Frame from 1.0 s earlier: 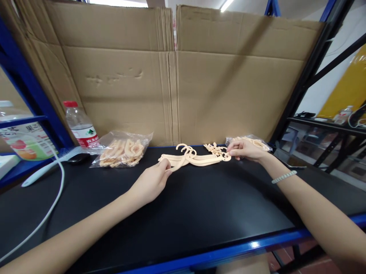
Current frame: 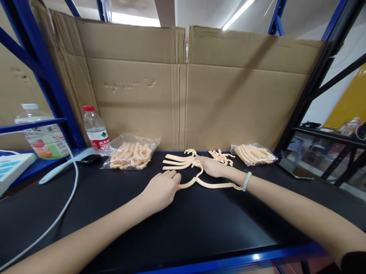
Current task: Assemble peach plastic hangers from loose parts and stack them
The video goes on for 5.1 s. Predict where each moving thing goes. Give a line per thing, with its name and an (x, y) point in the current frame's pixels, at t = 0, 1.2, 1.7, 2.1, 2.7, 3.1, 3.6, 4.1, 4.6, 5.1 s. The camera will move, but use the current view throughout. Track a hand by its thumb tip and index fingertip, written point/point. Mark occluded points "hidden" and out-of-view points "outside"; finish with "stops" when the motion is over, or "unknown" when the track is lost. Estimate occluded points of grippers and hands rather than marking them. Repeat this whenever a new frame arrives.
peach plastic hanger: (196, 179) (193, 175) (192, 172) stops
peach plastic hanger: hidden (193, 162) (193, 162) (193, 162) (193, 162) (191, 163) (191, 162) (191, 159) (190, 153) (191, 154)
small peach hooked hanger piece: (238, 187) (243, 182) (238, 181) (240, 176) stops
small peach hooked hanger piece: hidden hidden hidden hidden (230, 161) (230, 162) (232, 163) (238, 160) (231, 144) (234, 154)
left hand: (177, 185)/(177, 188) (169, 182)/(164, 185) (170, 180)/(166, 183) (172, 178)/(168, 179) (168, 168)/(172, 162) (169, 166)/(171, 166) (168, 165)/(169, 167) (167, 164)/(165, 164) (169, 162)/(165, 161) (172, 165)/(167, 164)

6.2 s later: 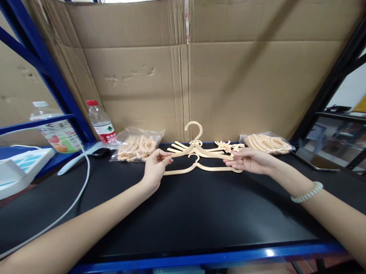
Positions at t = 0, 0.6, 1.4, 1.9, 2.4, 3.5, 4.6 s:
peach plastic hanger: (194, 147) (192, 147) (194, 145) (195, 140) (194, 139) (195, 165) (196, 165)
small peach hooked hanger piece: (236, 147) (238, 141) (246, 137) (247, 136) (250, 134) (246, 166) (238, 166)
left hand: (172, 157)/(169, 157) (172, 158)/(169, 158) (173, 155)/(168, 155) (174, 157)/(169, 155) (174, 155)/(168, 156) (169, 170)/(170, 175) (181, 173)/(185, 173)
right hand: (230, 154)/(231, 155) (227, 150)/(232, 150) (232, 147)/(236, 142) (230, 147)/(237, 143) (232, 148)/(241, 139) (244, 165)/(247, 164) (231, 174)/(227, 170)

